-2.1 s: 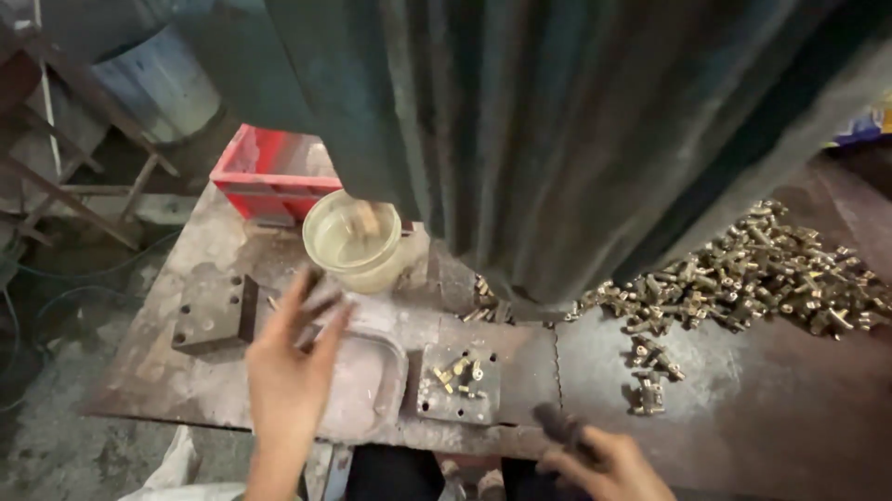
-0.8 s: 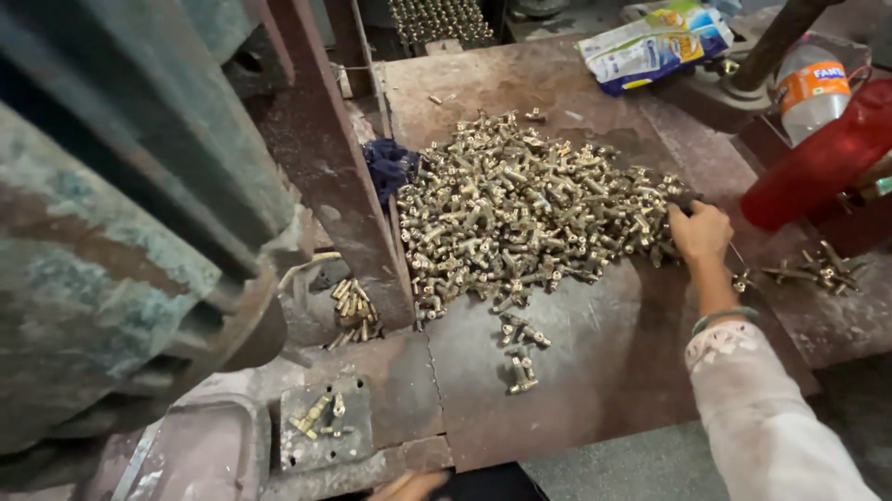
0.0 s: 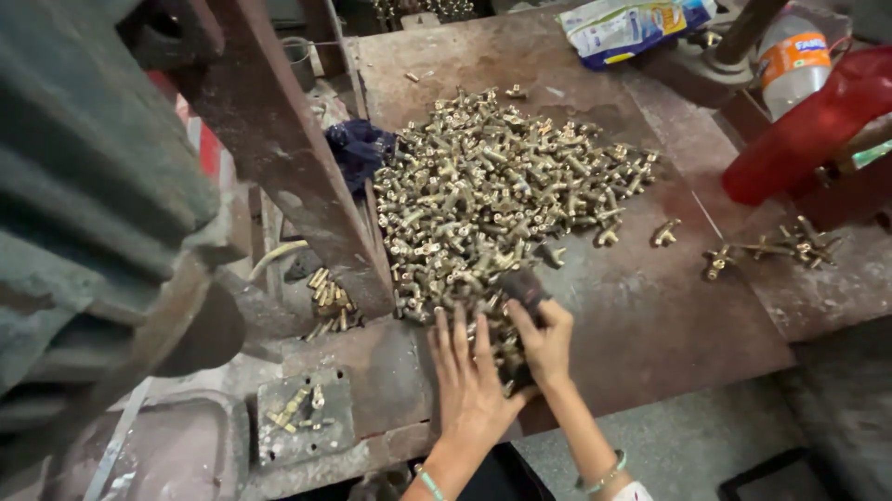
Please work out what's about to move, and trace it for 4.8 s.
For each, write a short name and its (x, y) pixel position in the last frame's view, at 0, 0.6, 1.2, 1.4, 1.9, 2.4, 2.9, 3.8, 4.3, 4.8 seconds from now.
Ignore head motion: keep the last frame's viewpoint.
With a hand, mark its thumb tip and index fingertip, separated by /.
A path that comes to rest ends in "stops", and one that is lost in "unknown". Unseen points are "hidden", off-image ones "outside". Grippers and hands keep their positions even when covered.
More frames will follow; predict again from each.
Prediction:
pile of brass fittings: (495, 209) (485, 216) (485, 217) (480, 214) (480, 218) (478, 217) (475, 217) (472, 220) stops
left hand: (535, 387)/(476, 314) (532, 380)/(476, 313) (527, 389)/(463, 316) (515, 378)/(459, 312) (503, 377)/(434, 309) (501, 377)/(436, 310) (501, 379)/(437, 312) (493, 382)/(436, 314) stops
right hand: (518, 299)/(525, 301) (605, 206)/(619, 209) (519, 289)/(509, 269) (490, 305)/(471, 276) (585, 232)/(581, 215) (539, 268)/(546, 247) (540, 276)/(544, 255) (504, 260)/(515, 232) (541, 241)/(537, 227) (554, 241)/(544, 231)

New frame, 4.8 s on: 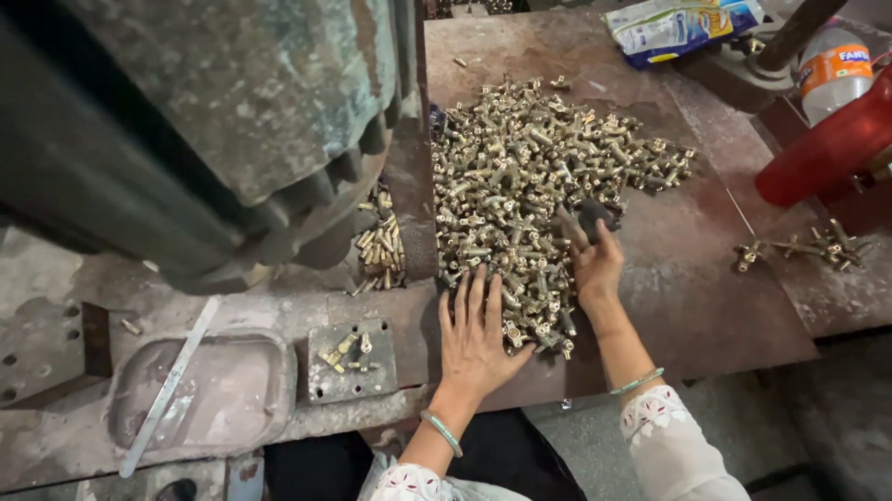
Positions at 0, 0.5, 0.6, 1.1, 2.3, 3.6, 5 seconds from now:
pile of brass fittings: (532, 195) (536, 194) (535, 193) (536, 190) (526, 198) (505, 225) (505, 225)
brass T-shaped valve: (365, 347) (365, 347) (365, 347) (365, 347) (365, 347) (366, 300) (360, 291)
left hand: (532, 347)/(493, 275) (532, 348)/(494, 274) (532, 348)/(494, 274) (532, 350)/(495, 275) (522, 356)/(437, 300) (354, 314)/(336, 299) (424, 434)/(437, 415)
right hand: (599, 224)/(589, 215) (593, 222)/(591, 214) (596, 219)/(592, 209) (622, 244)/(624, 223) (594, 273)/(602, 254) (380, 316)/(370, 308) (359, 309)/(351, 304)

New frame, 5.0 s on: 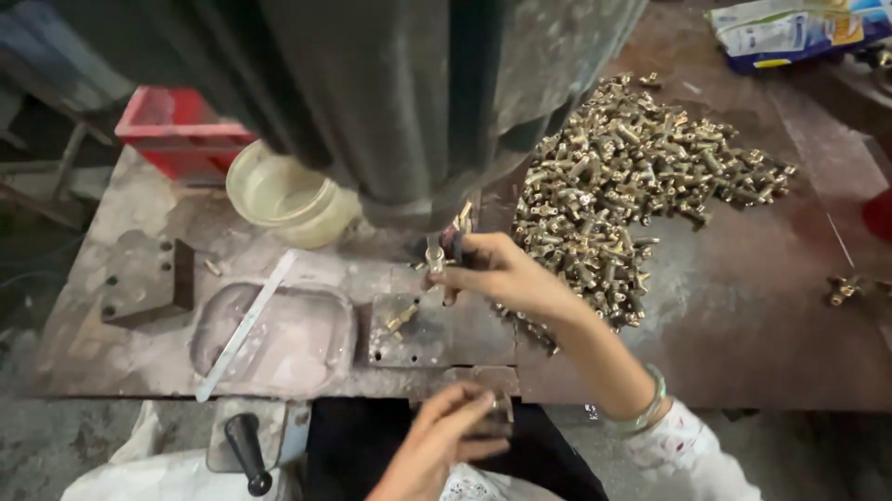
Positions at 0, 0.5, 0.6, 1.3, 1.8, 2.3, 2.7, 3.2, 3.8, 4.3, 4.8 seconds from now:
brass T-shaped valve: (401, 319) (401, 319) (401, 319) (401, 319) (401, 319) (401, 319) (401, 319) (400, 312) (399, 351) (388, 294) hidden
brass T-shaped valve: (435, 259) (432, 254) (433, 258) (429, 255) (436, 258) (441, 253) (439, 253) (438, 254) (437, 258) (431, 261) (432, 315)
brass T-shaped valve: (498, 409) (467, 350) (459, 347) (419, 328) (419, 328) (419, 328) (419, 328) (419, 328) (419, 328) hidden hidden
small brass pin: hidden hidden hidden hidden hidden (331, 354) (405, 358) hidden hidden hidden hidden
left hand: (483, 404)/(495, 389) (452, 372)/(453, 344) (441, 371)/(447, 340) (489, 297)/(485, 282) (304, 379)/(312, 357) (319, 369)/(317, 356) (407, 375)/(399, 364) (385, 336)/(375, 319) (394, 358)/(378, 335) (367, 320)/(336, 284) (404, 336)/(395, 309)
right hand: (440, 273)/(430, 269) (440, 274)/(423, 271) (441, 275)/(423, 269) (435, 272)/(424, 250) (437, 276)/(424, 266) (441, 272)/(428, 261) (440, 272)/(427, 263) (441, 274)/(429, 268) (445, 275)/(432, 272) (441, 278)/(430, 278) (452, 340)/(450, 340)

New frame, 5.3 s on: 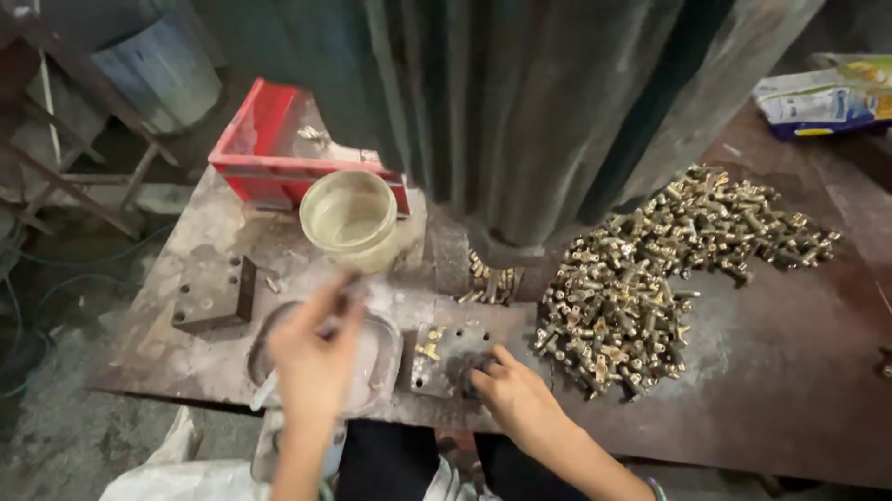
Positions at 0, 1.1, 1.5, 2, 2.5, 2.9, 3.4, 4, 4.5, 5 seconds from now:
brass T-shaped valve: hidden hidden (534, 391) (517, 410) (498, 392) (483, 377) (463, 358) stops
small brass pin: hidden hidden hidden hidden hidden hidden hidden (381, 386) (451, 392) hidden
left hand: (369, 311)/(357, 283) (574, 343)/(585, 318) (513, 387)/(522, 374) (507, 415)/(518, 401) (479, 404)/(499, 370) (491, 360)/(494, 344) (466, 416)/(463, 391) (370, 381)/(371, 374) (446, 410)/(439, 399) (453, 384)/(445, 377)
right hand: (494, 401)/(483, 388) (496, 309)/(498, 304) (504, 301)/(491, 294) (504, 300)/(486, 289) (500, 306)/(484, 289) (504, 307)/(487, 298) (497, 312)/(491, 309) (499, 309)/(485, 295) stops

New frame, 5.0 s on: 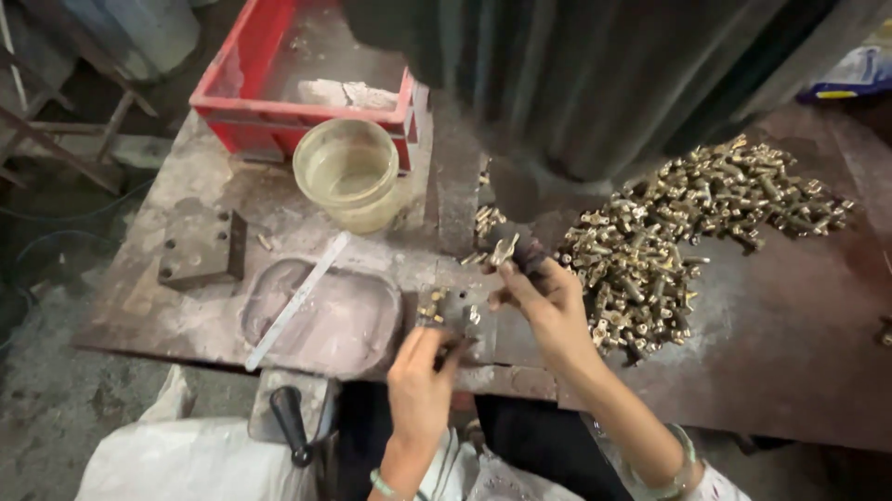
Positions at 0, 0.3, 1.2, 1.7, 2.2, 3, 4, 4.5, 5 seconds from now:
brass T-shaped valve: (433, 309) (438, 306) (459, 292) (434, 323) hidden hidden hidden hidden hidden
brass T-shaped valve: (503, 250) (501, 253) (497, 263) (487, 313) (448, 305) hidden (444, 304) stops
brass T-shaped valve: (472, 317) (472, 317) hidden hidden hidden (496, 269) (506, 251) (508, 251) (500, 261)
brass T-shaped valve: hidden hidden hidden hidden hidden hidden (538, 355) (499, 338) (467, 324)
left hand: (456, 346)/(448, 339) (441, 312)/(433, 290) (454, 319)/(425, 277) (463, 329)/(458, 298) (378, 266)/(363, 233) (493, 325)/(499, 312) (525, 364)/(531, 342) (477, 335)/(482, 313) (437, 360)/(441, 342)
right hand: (507, 270)/(496, 260) (507, 272)/(495, 264) (504, 282)/(495, 281) (499, 340)/(497, 338) (507, 352)/(496, 336) (507, 280)/(497, 278) (516, 265)/(498, 262) (517, 265)/(501, 261) (502, 279)/(493, 276)

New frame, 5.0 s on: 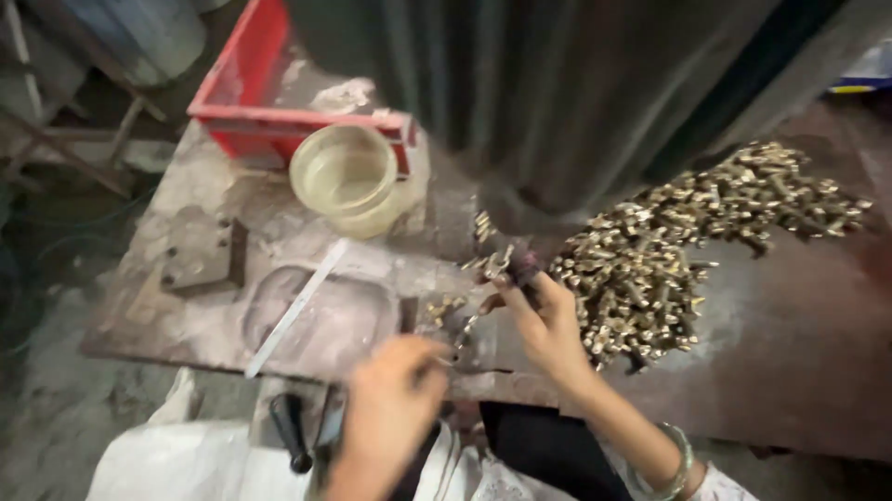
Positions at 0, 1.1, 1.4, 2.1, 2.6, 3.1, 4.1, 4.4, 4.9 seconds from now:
brass T-shaped valve: (445, 309) (445, 309) (445, 309) (437, 343) (459, 291) hidden hidden hidden hidden
brass T-shaped valve: (496, 264) (496, 265) (496, 257) (497, 262) (500, 266) (492, 268) (486, 285) (498, 267) (486, 273)
left hand: (434, 365)/(438, 347) (443, 376)/(435, 367) (451, 355)/(438, 347) (443, 361)/(432, 335) (441, 312)/(414, 268) (437, 293)/(438, 269) (495, 306)/(479, 276) (491, 288)/(449, 259) (544, 324)/(545, 302)
right hand: (499, 283)/(490, 280) (500, 281)/(489, 277) (501, 276)/(489, 271) (501, 285)/(491, 280) (504, 288)/(493, 282) (503, 287)/(491, 276) (500, 310)/(493, 289) (504, 297)/(504, 270) (497, 282)/(493, 280)

